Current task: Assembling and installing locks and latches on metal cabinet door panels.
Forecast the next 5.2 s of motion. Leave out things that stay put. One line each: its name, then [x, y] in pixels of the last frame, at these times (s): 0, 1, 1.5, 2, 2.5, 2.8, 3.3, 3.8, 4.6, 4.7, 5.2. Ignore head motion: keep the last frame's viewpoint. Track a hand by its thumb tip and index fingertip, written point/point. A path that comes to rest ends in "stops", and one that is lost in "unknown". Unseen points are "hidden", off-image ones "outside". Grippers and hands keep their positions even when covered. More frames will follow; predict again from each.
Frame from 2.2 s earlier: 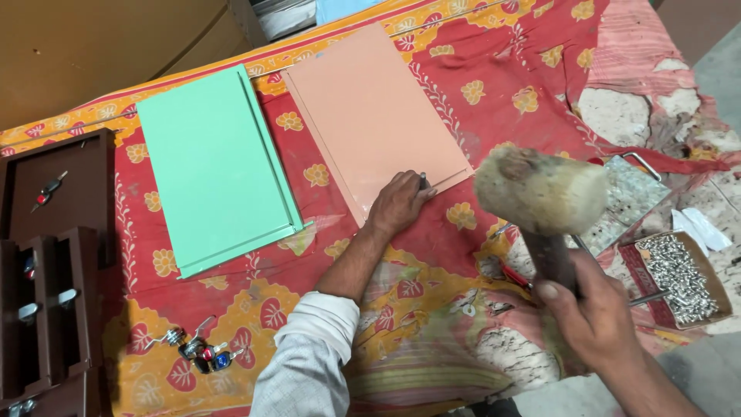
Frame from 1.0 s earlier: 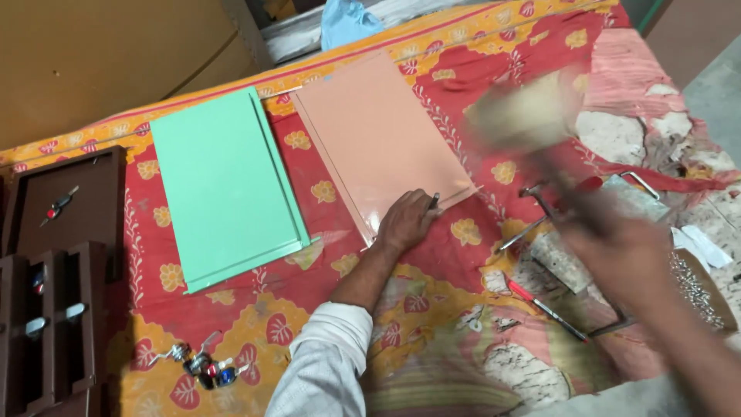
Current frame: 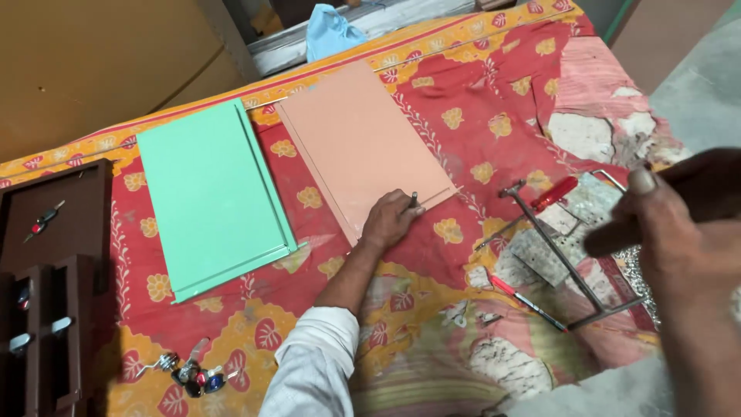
mallet with pale head and wooden handle: [683, 197] [717, 292] [365, 340] [335, 296] [293, 308] [309, 296] [321, 307] [339, 294] [312, 310] [260, 296] [298, 261]
thin metal punch: [413, 200] [232, 247] [236, 241] [239, 236] [242, 233] [243, 231] [254, 240] [255, 239] [266, 244] [272, 253] [277, 252]
left hand: [420, 210]/[413, 207] [254, 246]/[253, 241] [227, 257]/[230, 255] [218, 246]/[225, 247] [219, 243]/[226, 246] [221, 242]/[228, 245] [233, 255]/[238, 254] [234, 253]/[238, 254] [245, 264]/[243, 261] [246, 266]/[244, 263] [250, 268]/[245, 263]
right hand: [639, 173]/[643, 185] [661, 321]/[654, 326] [376, 401]/[380, 384] [360, 315]/[381, 293] [317, 313]/[337, 280] [325, 314]/[348, 286] [335, 338]/[354, 335] [354, 325]/[364, 321] [324, 351]/[338, 350] [280, 333]/[302, 323] [370, 274]/[384, 271]

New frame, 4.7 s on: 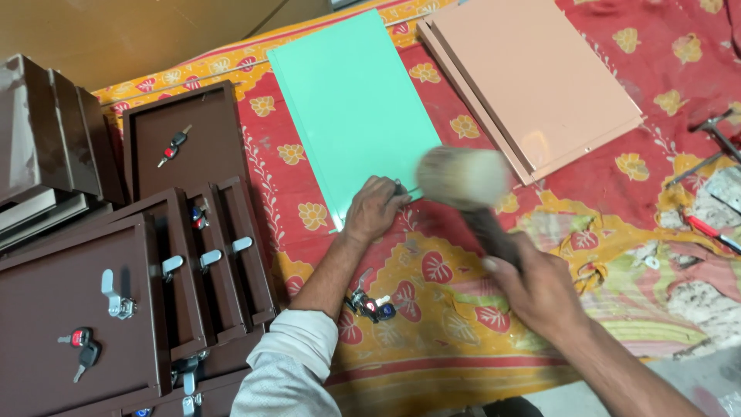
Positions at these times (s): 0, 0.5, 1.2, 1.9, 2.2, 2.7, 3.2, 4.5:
mallet with pale head and wooden handle: [480, 214] [451, 193] [704, 160] [573, 254] [574, 267] stops
thin metal punch: [399, 189] [403, 189] [408, 188] [371, 154] [435, 236] [412, 267] stops
pink metal door panel: [530, 81] [530, 81] [530, 81] [530, 81] [530, 81] [524, 84] [573, 55] outside
mint green metal door panel: [359, 114] [359, 114] [359, 114] [359, 114] [359, 114] [359, 114] [359, 114] [378, 113]
left hand: [405, 194]/[400, 191] [409, 196]/[398, 192] [416, 199]/[408, 192] [388, 164]/[387, 166] [440, 253]/[421, 245] [509, 169]/[477, 168] [532, 166]/[506, 146] [389, 177]/[362, 175]
right hand: [493, 256]/[504, 249] [538, 208]/[544, 207] [598, 195]/[609, 187] [598, 281]/[618, 257] [604, 216]/[613, 208] [580, 93]/[588, 93] [644, 80]/[629, 66] [626, 64]/[628, 60]

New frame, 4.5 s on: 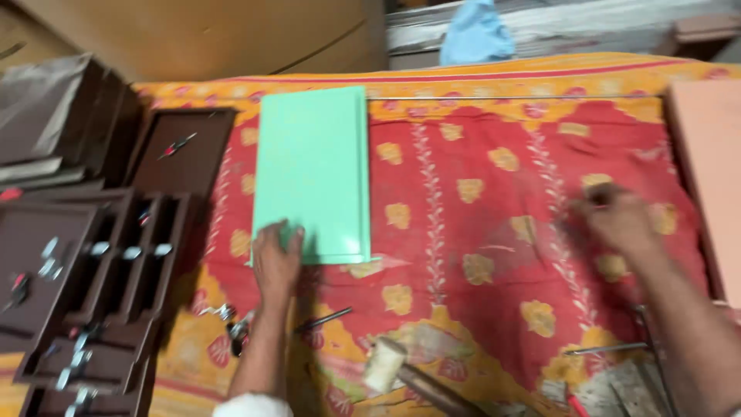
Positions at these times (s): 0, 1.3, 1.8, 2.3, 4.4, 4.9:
pink metal door panel: [712, 180] [712, 180] [712, 180] [740, 194] hidden hidden
mint green metal door panel: [313, 176] [579, 63] [578, 175] [563, 183] [578, 178] [582, 184]
left hand: [304, 232]/[287, 222] [428, 219]/[421, 196] [493, 195]/[503, 205] [539, 200]/[527, 206] [544, 204]/[529, 208] [548, 206]/[536, 210]
right hand: [569, 203]/[580, 199] [585, 171]/[625, 146] [502, 219]/[527, 178] outside unknown

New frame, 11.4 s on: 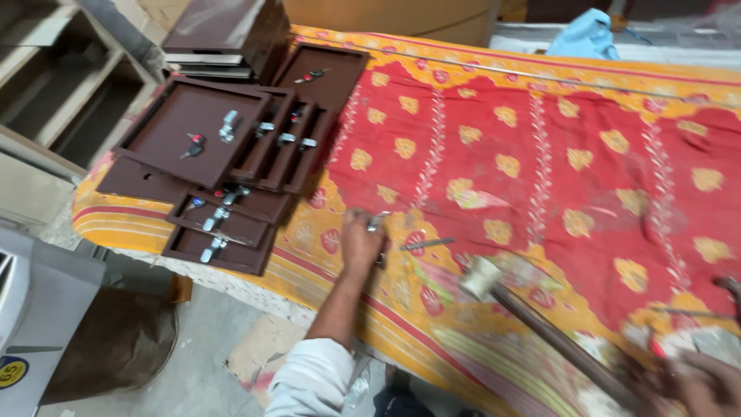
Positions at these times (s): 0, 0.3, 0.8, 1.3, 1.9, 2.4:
bunch of locks and keys: [376, 229] [412, 233] [633, 321] outside outside outside
T-handle socket wrench: [731, 290] [731, 290] [731, 290] [731, 290] [731, 290] outside
left hand: [382, 224]/[373, 219] [418, 231]/[413, 220] [368, 244]/[369, 229] [350, 271]/[348, 267] [344, 277]/[332, 261] [346, 273]/[334, 257]

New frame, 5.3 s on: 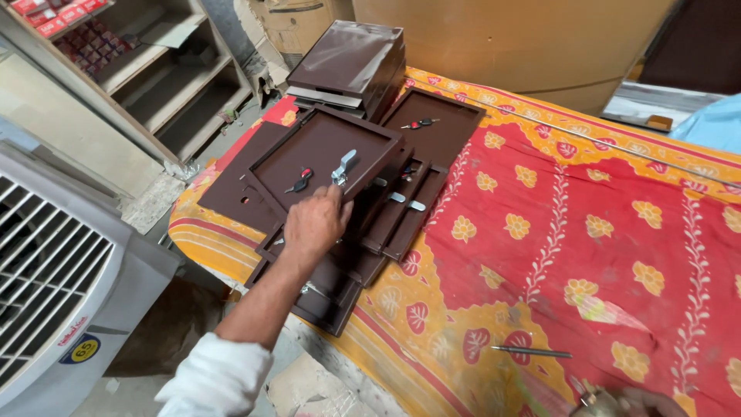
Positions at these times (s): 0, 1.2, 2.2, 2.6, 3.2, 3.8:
brown metal door panel with latch: [324, 160] outside outside outside outside outside
blue and black keys: hidden hidden hidden [719, 399] outside outside
left hand: [350, 207]/[334, 202] [617, 285]/[611, 278] [672, 408]/[693, 385] [716, 387]/[718, 381] outside outside

